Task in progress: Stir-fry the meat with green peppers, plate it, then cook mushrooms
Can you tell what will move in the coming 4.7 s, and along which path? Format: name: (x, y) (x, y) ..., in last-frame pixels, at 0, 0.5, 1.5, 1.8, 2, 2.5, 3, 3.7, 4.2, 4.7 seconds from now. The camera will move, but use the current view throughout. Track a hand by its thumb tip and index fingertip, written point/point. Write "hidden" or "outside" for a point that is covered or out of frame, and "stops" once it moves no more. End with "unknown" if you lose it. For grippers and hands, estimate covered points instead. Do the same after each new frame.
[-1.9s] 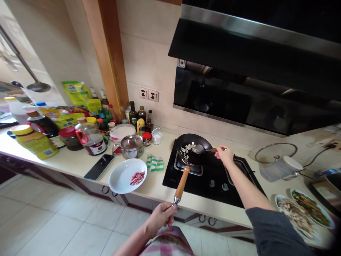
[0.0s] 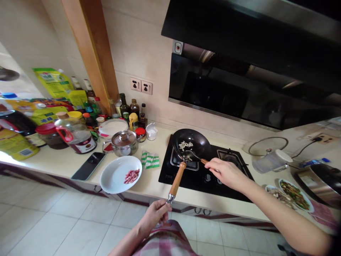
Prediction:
metal spatula with wooden handle: (198, 159) (197, 145) (206, 152) (206, 150) (202, 152) (205, 150) (207, 149) (195, 156) (198, 146) (206, 155)
right hand: (212, 167)/(206, 167) (211, 147)/(210, 147) (223, 152)/(222, 151) (221, 149)/(218, 149) (220, 151)/(218, 151) (218, 152)/(217, 152) (218, 153)/(216, 153) (207, 168)/(201, 166) (206, 158)/(202, 156) (218, 166)/(212, 165)

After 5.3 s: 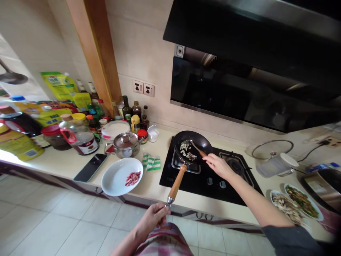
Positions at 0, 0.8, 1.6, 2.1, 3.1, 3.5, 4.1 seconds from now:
metal spatula with wooden handle: (199, 150) (214, 148) (202, 155) (202, 158) (195, 153) (207, 158) (204, 155)
left hand: (171, 206)/(168, 214) (170, 205)/(167, 213) (170, 205)/(167, 213) (170, 205)/(167, 214) (169, 204)/(167, 214) (169, 204)/(166, 214) (161, 198)/(158, 207)
right hand: (209, 161)/(203, 159) (222, 148)/(222, 147) (217, 158)/(217, 158) (222, 160)/(221, 158) (205, 166)/(201, 164) (216, 173)/(212, 174) (212, 168)/(207, 165)

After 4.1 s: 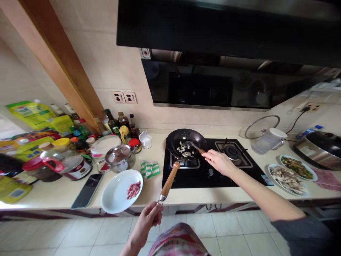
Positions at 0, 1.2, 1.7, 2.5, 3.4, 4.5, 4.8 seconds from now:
metal spatula with wooden handle: (198, 149) (195, 157) (195, 162) stops
small white mushroom plate: (288, 180) (288, 180) (288, 180) (288, 180) (288, 180) (265, 233) outside
pile of sliced mushrooms: (287, 178) (287, 178) (287, 178) (287, 178) (287, 178) (261, 230) outside
left hand: (162, 202)/(162, 211) (145, 224)/(147, 232) (145, 234)/(145, 242) outside (294, 240)/(284, 246) outside/(278, 245) outside
right hand: (206, 159)/(201, 158) (203, 174)/(199, 168) (200, 212)/(200, 206) outside (311, 210)/(307, 212) unknown

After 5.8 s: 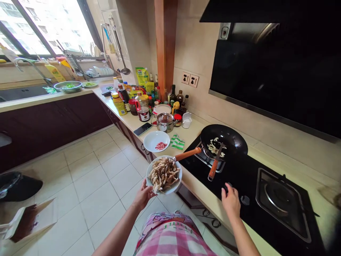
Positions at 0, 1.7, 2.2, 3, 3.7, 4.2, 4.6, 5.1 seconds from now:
black wok with wooden handle: (223, 144) (223, 144) (223, 144) (220, 142) (220, 140) (217, 138) (218, 138) (214, 140)
metal spatula with wooden handle: (216, 162) (216, 162) (216, 162) (218, 157) (224, 158) (229, 160) (222, 148) (227, 148)
small white mushroom plate: (164, 176) (174, 142) (178, 140) (175, 146) stops
pile of sliced mushrooms: (164, 174) (175, 142) (178, 139) (175, 145) stops
stove control knob: (228, 186) (228, 186) (228, 187) (225, 184) (223, 180) stops
left hand: (155, 188)/(150, 177) (167, 148)/(167, 142) (174, 146)/(172, 141) (177, 154)/(179, 158) (177, 157)/(178, 162) (146, 148)/(147, 148) (181, 155)/(181, 163) (184, 169)/(183, 176)
right hand: (222, 189)/(223, 184) (198, 191)/(197, 190) (226, 186)/(229, 180) (214, 169)/(220, 164) unknown

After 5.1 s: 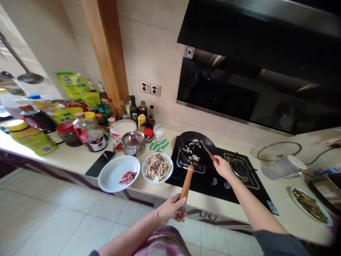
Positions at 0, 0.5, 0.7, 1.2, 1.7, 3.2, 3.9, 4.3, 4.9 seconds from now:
metal spatula with wooden handle: (208, 151) (207, 151) (206, 151) (213, 154) (215, 161) (206, 168) (206, 168) (206, 168) (208, 166)
left hand: (187, 196)/(186, 201) (188, 207)/(184, 205) (187, 210)/(184, 205) (187, 210)/(184, 204) (186, 208)/(183, 203) (178, 190)/(181, 200) (172, 189)/(178, 199) (155, 185)/(155, 188) (157, 172)/(151, 170)

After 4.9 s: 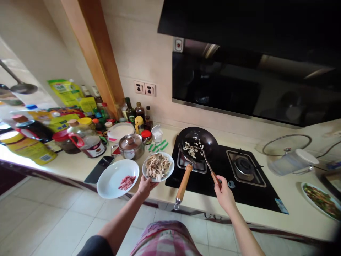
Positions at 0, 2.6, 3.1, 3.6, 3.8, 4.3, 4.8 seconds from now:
metal spatula with wooden handle: (209, 166) (219, 175) (209, 161) (216, 162) (222, 170) (215, 168) (214, 161)
pile of sliced mushrooms: (158, 166) (209, 140) stops
left hand: (156, 176)/(150, 173) (157, 172)/(156, 173) (192, 180)/(189, 185) (193, 188)/(188, 194) (193, 189)/(188, 194) (193, 192)/(191, 196) (193, 195)/(191, 200)
right hand: (217, 184)/(216, 178) (229, 201)/(228, 193) (222, 180)/(219, 174) (229, 181)/(225, 173) (238, 190)/(233, 180) (227, 182)/(222, 175) (225, 174)/(221, 168)

